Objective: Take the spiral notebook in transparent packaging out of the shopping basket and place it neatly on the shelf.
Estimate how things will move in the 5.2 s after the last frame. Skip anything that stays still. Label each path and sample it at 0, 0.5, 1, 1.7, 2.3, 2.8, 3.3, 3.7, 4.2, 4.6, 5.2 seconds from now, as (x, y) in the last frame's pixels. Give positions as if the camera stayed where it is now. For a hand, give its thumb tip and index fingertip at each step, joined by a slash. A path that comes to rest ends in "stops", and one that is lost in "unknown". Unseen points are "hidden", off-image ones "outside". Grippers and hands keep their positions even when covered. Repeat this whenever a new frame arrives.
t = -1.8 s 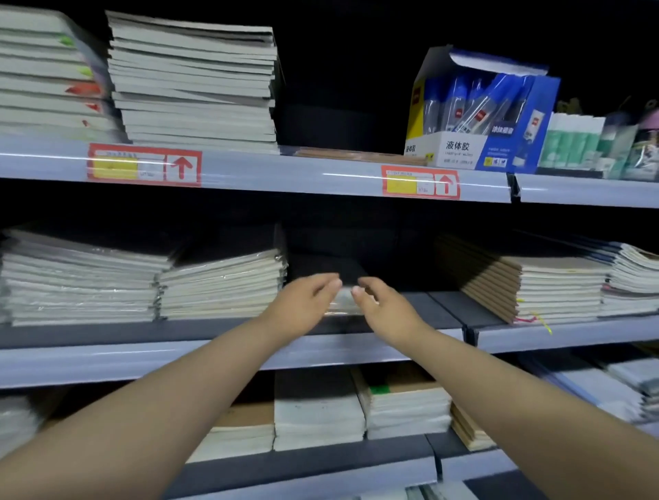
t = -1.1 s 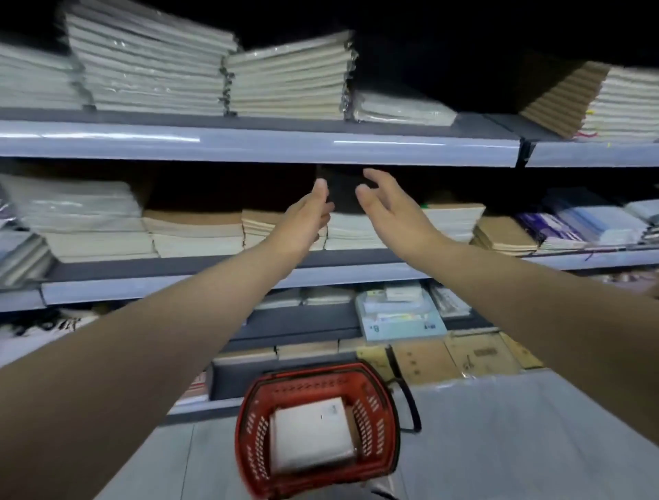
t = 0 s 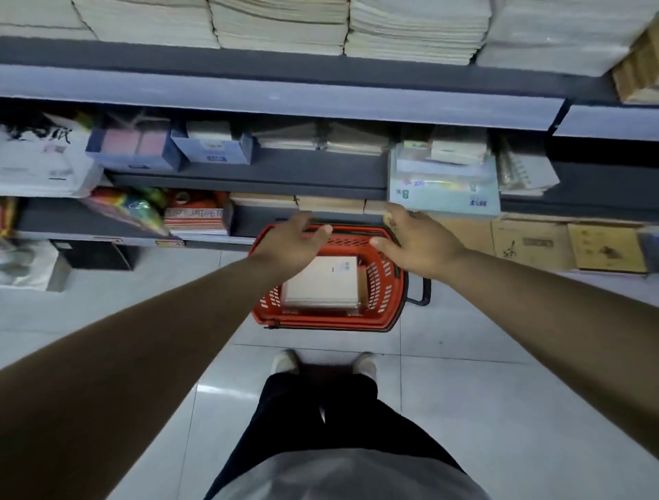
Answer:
white spiral notebook in clear wrap: (321, 281) (321, 281) (321, 281) (321, 281) (320, 281) (318, 273) (332, 253) (339, 239) (343, 216) (360, 177) outside
left hand: (328, 224)/(313, 214) (326, 241)/(322, 235) (317, 275)/(306, 253) (317, 294)/(306, 272) (311, 304)/(307, 279) (309, 284)/(308, 280) (308, 267)/(308, 265) (316, 260)/(311, 258) (309, 235)/(307, 228) (310, 203)/(315, 192) (305, 67)/(326, 33)
right hand: (369, 237)/(384, 200) (351, 272)/(353, 231) (345, 291)/(349, 261) (347, 301)/(353, 279) (347, 279)/(351, 286) (343, 273)/(339, 280) (351, 273)/(354, 266) (357, 251)/(361, 246) (381, 230)/(382, 224) (418, 195)/(420, 193) (548, 42)/(555, 48)

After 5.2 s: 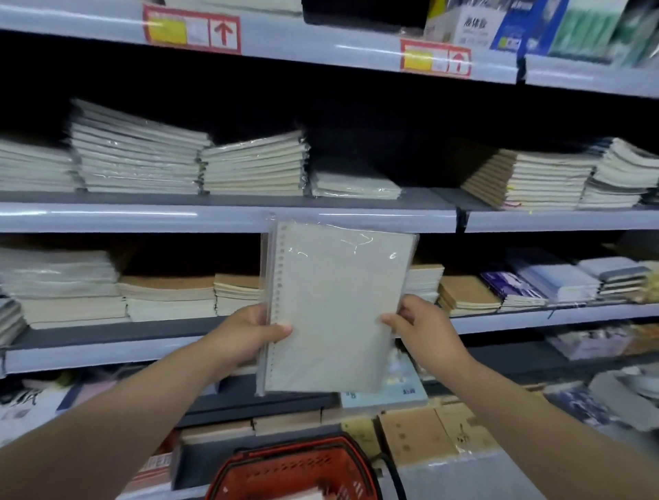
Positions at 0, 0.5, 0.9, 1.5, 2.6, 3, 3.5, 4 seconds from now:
white spiral notebook in clear wrap: (334, 307) (346, 263) (358, 234) (374, 204) (361, 180) (354, 171) (350, 164) (347, 162)
left hand: (289, 329)/(296, 314) (306, 256)/(314, 258) (322, 212)/(328, 218) (336, 183)/(346, 196) (336, 191)/(328, 160) (333, 185)/(319, 158) (322, 173)/(316, 163) (319, 172)/(316, 165)
right hand: (382, 312)/(384, 315) (400, 249)/(411, 262) (411, 216)/(430, 232) (418, 187)/(418, 187) (398, 180)/(400, 176) (375, 197)/(381, 178) (374, 182)/(373, 175) (370, 180)/(372, 176)

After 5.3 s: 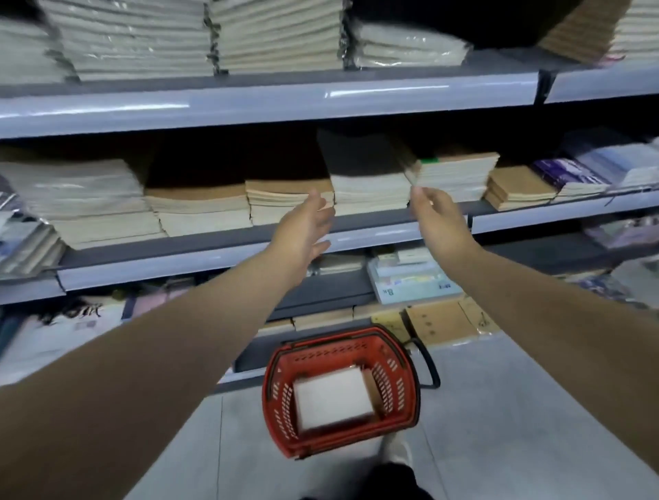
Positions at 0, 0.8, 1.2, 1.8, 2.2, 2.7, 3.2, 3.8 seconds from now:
white spiral notebook in clear wrap: (333, 398) (333, 398) (333, 398) (333, 398) (333, 398) (333, 388) (332, 369) (358, 354)
left hand: (314, 190)/(325, 201) (340, 359)/(346, 362) (339, 384)/(337, 387) (346, 415)/(338, 401) (345, 414)/(338, 401) (332, 398)/(338, 385) (320, 374)/(322, 368) (330, 364)/(337, 356)
right hand: (418, 184)/(416, 189) (384, 326)/(382, 331) (379, 364)/(378, 369) (368, 394)/(370, 401) (365, 404)/(369, 410) (358, 386)/(360, 388) (367, 385)/(365, 384) (373, 369)/(373, 362)

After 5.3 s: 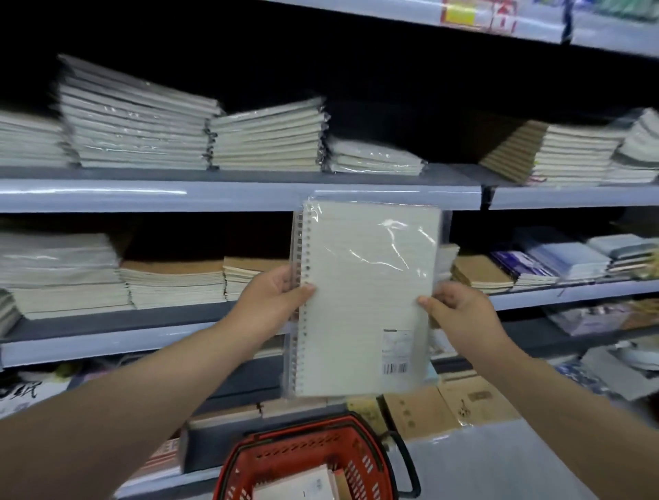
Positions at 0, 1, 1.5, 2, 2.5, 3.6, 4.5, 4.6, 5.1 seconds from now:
white spiral notebook in clear wrap: (364, 299) (418, 204) (417, 186) (403, 157) (390, 146) (378, 131) (372, 130) (375, 136) (375, 136)
left hand: (314, 286)/(322, 274) (374, 162)/(379, 162) (383, 158)/(387, 166) (371, 150)/(374, 162) (373, 157)/(376, 152) (358, 144)/(361, 153) (332, 129)/(362, 153) (326, 123)/(362, 149) (286, 132)/(337, 161)
right hand: (418, 297)/(418, 302) (469, 168)/(466, 197) (459, 162)/(463, 157) (448, 188)/(445, 167) (425, 171)/(422, 164) (420, 161)/(408, 158) (391, 149)/(390, 143) (397, 138)/(392, 140) (412, 116)/(365, 143)

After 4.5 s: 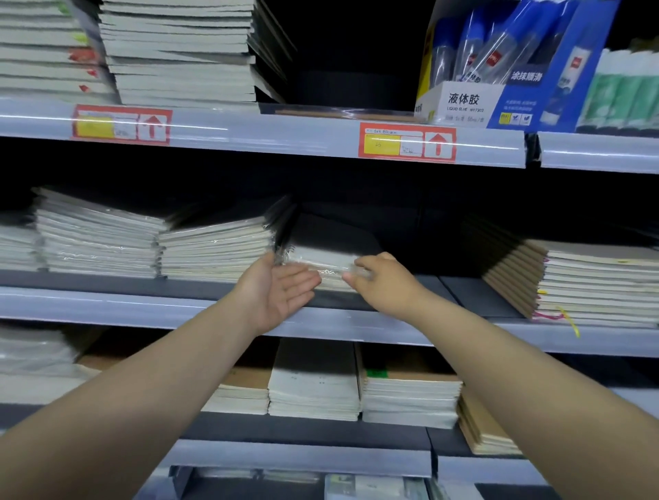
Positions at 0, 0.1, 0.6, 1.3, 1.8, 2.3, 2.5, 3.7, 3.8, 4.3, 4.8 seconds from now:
left hand: (274, 248)/(311, 272) (263, 244)/(308, 269) (196, 261)/(262, 288) (135, 427)/(187, 455) (186, 499)/outside outside outside outside outside outside outside
right hand: (341, 271)/(353, 259) (342, 262)/(352, 258) (328, 251)/(291, 271) (255, 449)/(230, 472) outside outside outside outside outside outside outside

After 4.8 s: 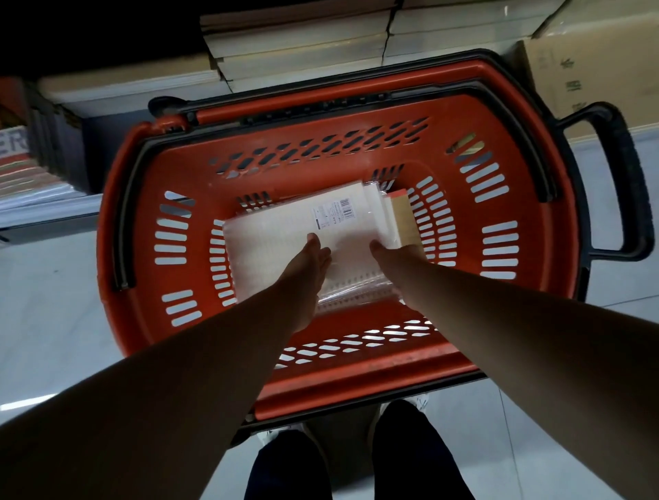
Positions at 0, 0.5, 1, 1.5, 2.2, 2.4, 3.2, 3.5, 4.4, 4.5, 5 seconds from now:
white spiral notebook in clear wrap: (305, 247) (289, 243) (385, 150) hidden hidden hidden hidden hidden hidden hidden hidden
left hand: (317, 232)/(336, 248) (312, 261)/(329, 230) (374, 181)/(357, 195) outside/(347, 66) unknown
right hand: (373, 235)/(387, 255) (366, 236)/(362, 238) (425, 178)/(415, 186) (581, 149)/(546, 173) unknown

